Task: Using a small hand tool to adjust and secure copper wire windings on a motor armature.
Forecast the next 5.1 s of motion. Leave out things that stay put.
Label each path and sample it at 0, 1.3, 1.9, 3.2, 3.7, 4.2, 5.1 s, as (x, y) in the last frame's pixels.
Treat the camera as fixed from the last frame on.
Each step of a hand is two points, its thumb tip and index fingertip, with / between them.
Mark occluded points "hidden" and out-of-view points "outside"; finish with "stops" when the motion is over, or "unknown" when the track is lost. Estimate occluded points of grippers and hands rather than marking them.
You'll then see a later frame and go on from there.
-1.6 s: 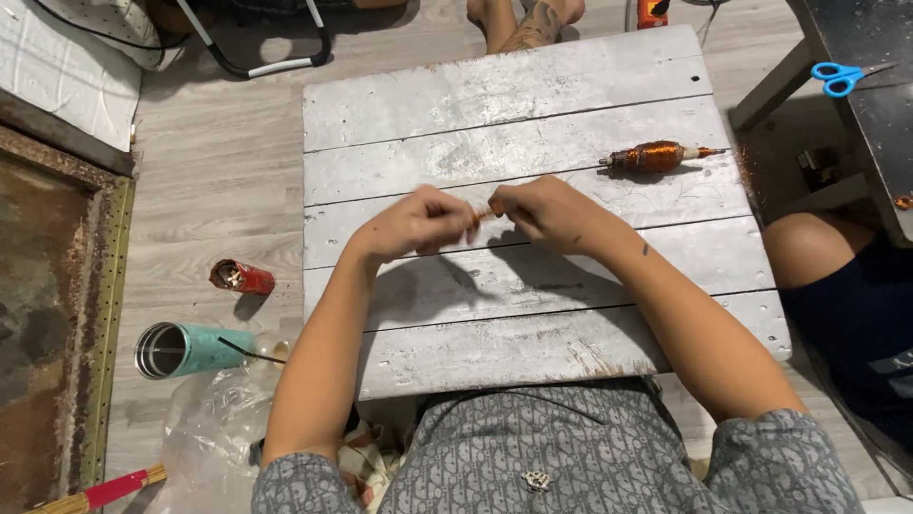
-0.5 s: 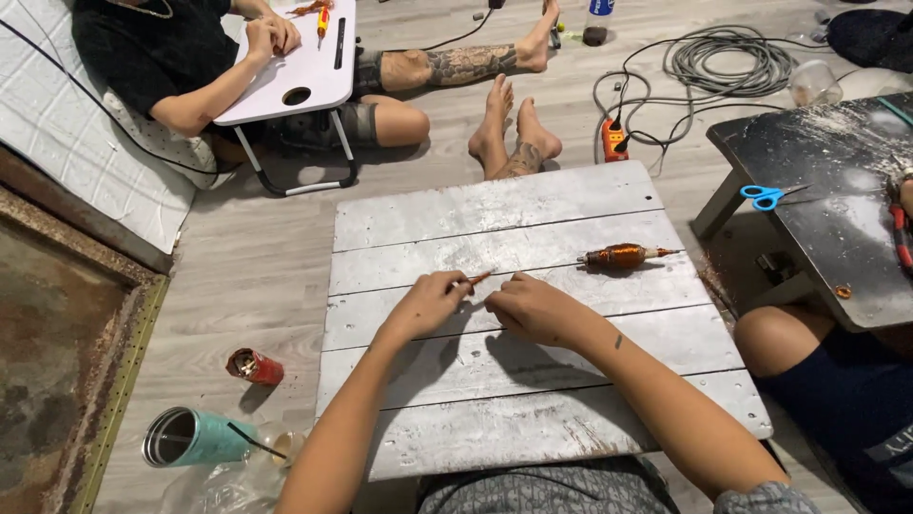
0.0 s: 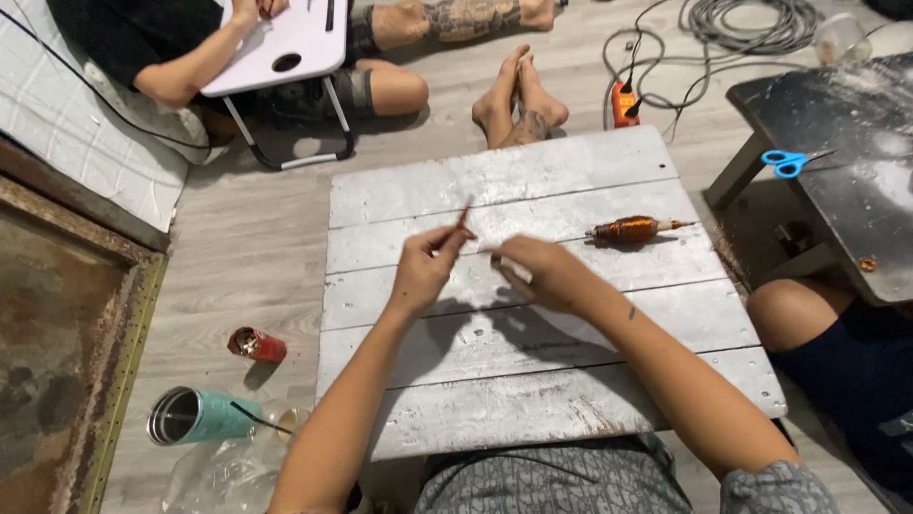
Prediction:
thin metal tool wound with copper wire: (458, 231) (343, 216) (372, 206) (205, 155) (290, 166) (471, 236) (462, 262)
left hand: (468, 237)/(473, 238) (327, 200)/(349, 205) (356, 182)/(382, 190) (171, 105)/(189, 111) (290, 160)/(316, 173) (481, 239)/(488, 239) (467, 271)/(457, 272)
right hand: (501, 265)/(489, 254) (529, 245)/(505, 230) (466, 235)/(463, 227) (525, 253)/(509, 227) (529, 275)/(501, 221) (489, 265)/(469, 261) (498, 288)/(483, 291)

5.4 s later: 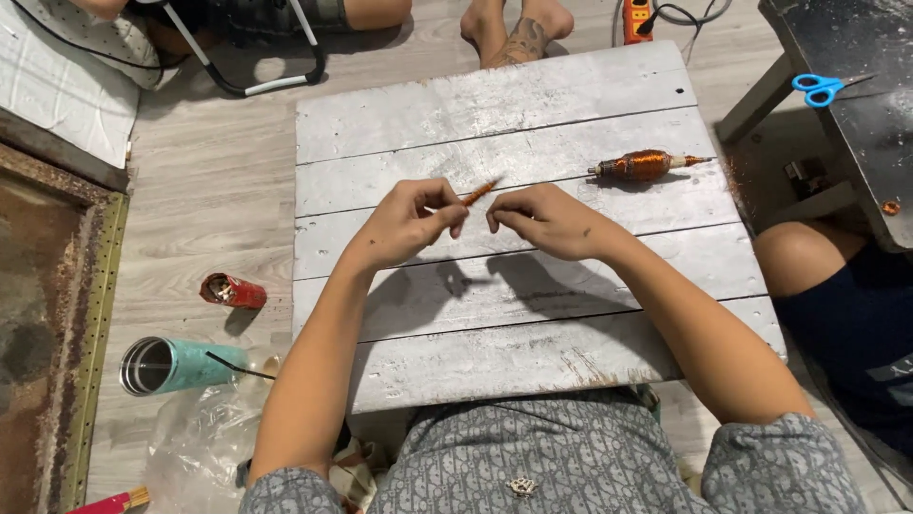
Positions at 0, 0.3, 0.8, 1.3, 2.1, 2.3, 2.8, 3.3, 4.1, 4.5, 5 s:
thin metal tool wound with copper wire: (462, 204) (470, 225) (445, 172) (477, 223) (477, 199) (489, 234) (466, 190) (476, 230) (471, 197) (483, 241) (462, 185)
left hand: (463, 212)/(459, 220) (470, 224)/(463, 235) (444, 176)/(438, 192) (479, 228)/(473, 234) (475, 198)/(479, 209) (487, 230)/(484, 246) (465, 193)/(463, 197) (476, 234)/(473, 230) (473, 203)/(473, 199) (481, 243)/(480, 252) (460, 185)/(461, 207)
right hand: (504, 211)/(484, 222) (503, 201)/(488, 204) (487, 208)/(481, 220) (515, 188)/(511, 201) (516, 200)/(496, 209) (523, 197)/(499, 203) (505, 211)/(481, 209) (513, 194)/(493, 203) (503, 203)/(484, 212) (512, 195)/(498, 207) (501, 205)/(494, 212)

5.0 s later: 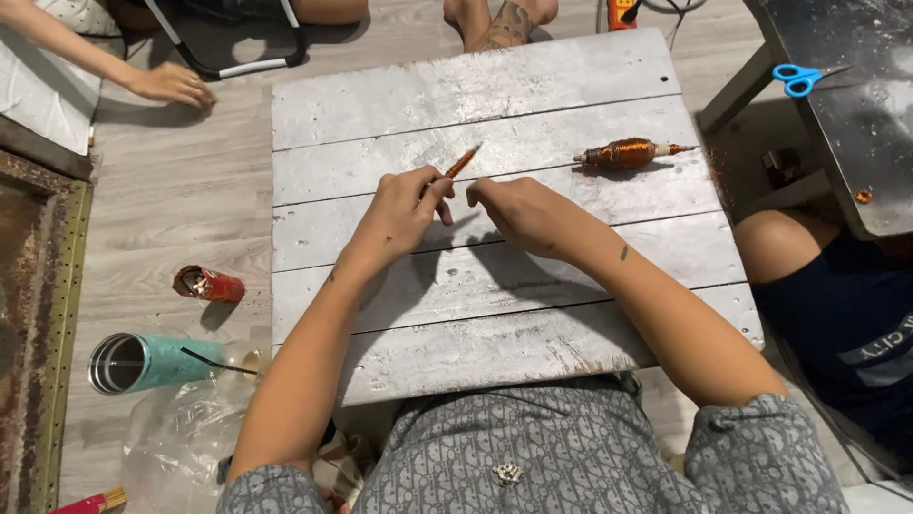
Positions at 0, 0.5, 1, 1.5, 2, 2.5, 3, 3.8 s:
thin metal tool wound with copper wire: (448, 176) (446, 174) (446, 169) (450, 172) (447, 161) (479, 229) (449, 166) (449, 182)
left hand: (446, 176)/(447, 198) (447, 173)/(440, 177) (449, 175)/(448, 160) (449, 171)/(457, 173) (445, 161)/(459, 168) (478, 228)/(476, 238) (453, 170)/(460, 191) (450, 185)/(461, 181)
right hand: (486, 196)/(480, 203) (480, 194)/(482, 202) (488, 188)/(496, 202) (487, 188)/(479, 195) (492, 184)/(483, 196) (518, 181)/(474, 183) (485, 198)/(475, 201) (499, 191)/(483, 197)

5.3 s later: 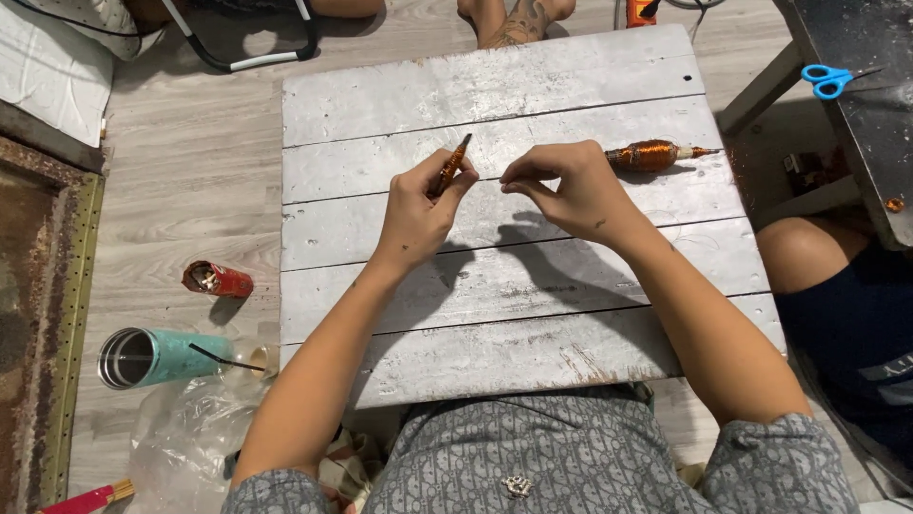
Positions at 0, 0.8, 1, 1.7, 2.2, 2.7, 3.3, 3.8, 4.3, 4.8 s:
thin metal tool wound with copper wire: (442, 177) (439, 174) (419, 150) (457, 176) (470, 200) (471, 216) (456, 168) (483, 245) (460, 185) (456, 177)
left hand: (478, 173)/(476, 180) (471, 174)/(469, 178) (434, 141)/(439, 169) (471, 173)/(468, 199) (481, 206)/(485, 222) (472, 228)/(477, 234) (458, 165)/(467, 197) (485, 249)/(497, 261) (464, 185)/(470, 217) (456, 181)/(457, 208)
right hand: (510, 184)/(502, 178) (533, 163)/(520, 153) (540, 158)/(522, 160) (483, 189)/(477, 153) (491, 193)/(482, 203) (514, 200)/(492, 199) (501, 190)/(498, 211) (521, 197)/(491, 193) (504, 192)/(475, 187) (511, 204)/(486, 201)

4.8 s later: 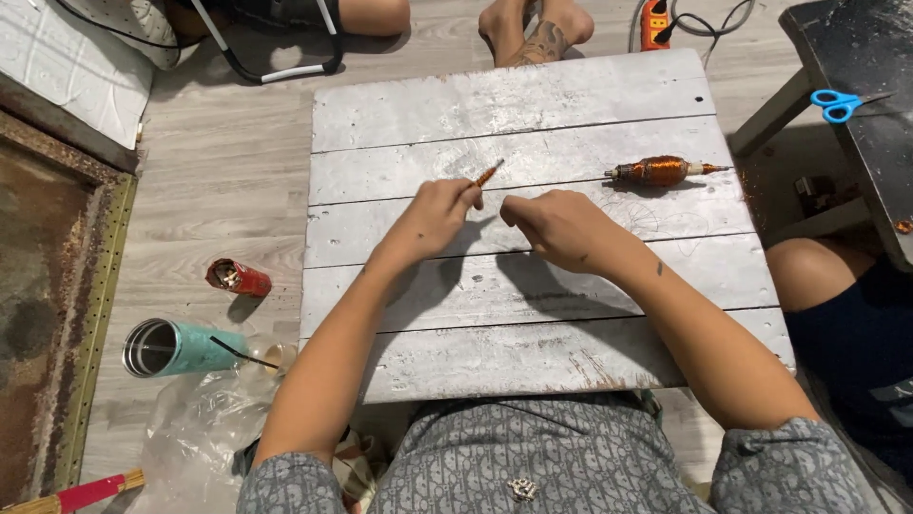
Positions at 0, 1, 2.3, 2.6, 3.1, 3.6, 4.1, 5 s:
thin metal tool wound with copper wire: (475, 186) (486, 211) (493, 258) (465, 181) (499, 253) (473, 196) (464, 174) (473, 187)
left hand: (475, 190)/(475, 215) (489, 211)/(489, 245) (494, 253)/(505, 274) (469, 185)/(474, 189) (501, 249)/(517, 262) (470, 197)/(488, 204) (465, 177)/(482, 183) (467, 195)/(483, 195)
right hand: (526, 214)/(502, 210) (532, 215)/(513, 219) (538, 186)/(538, 201) (535, 193)/(540, 215) (545, 177)/(525, 183) (534, 194)/(503, 189) (529, 203)/(498, 198) (535, 210)/(520, 214)

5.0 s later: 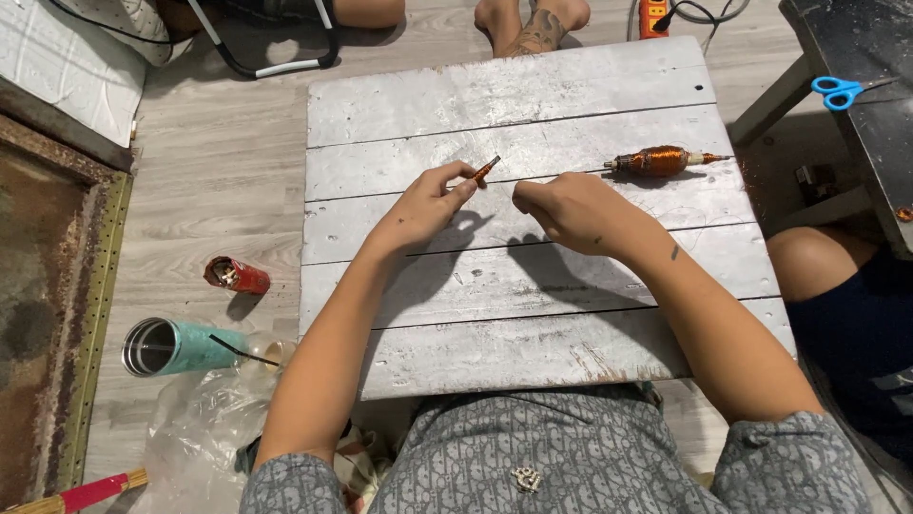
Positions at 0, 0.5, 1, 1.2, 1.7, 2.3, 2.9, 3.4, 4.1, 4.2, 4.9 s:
thin metal tool wound with copper wire: (472, 177) (479, 183) (478, 180) (471, 168) (484, 233) (484, 216) (490, 204) (471, 209) (434, 189) (429, 185) (358, 156)
left hand: (467, 185)/(483, 186) (478, 185)/(497, 173) (479, 181)/(489, 161) (470, 172)/(478, 152) (483, 231)/(486, 237) (484, 212)/(499, 222) (498, 203)/(494, 221) (483, 208)/(474, 230) (460, 149)/(472, 161) (451, 140)/(464, 153) (349, 104)/(368, 113)
right hand: (536, 200)/(520, 205) (536, 202)/(525, 205) (537, 201)/(526, 207) (535, 203)/(520, 206) (532, 204)/(512, 209) (530, 212)/(525, 224) (534, 226)/(522, 232) (529, 227)/(512, 233) (585, 183)/(553, 149) (583, 176)/(554, 159) (605, 123)/(590, 108)

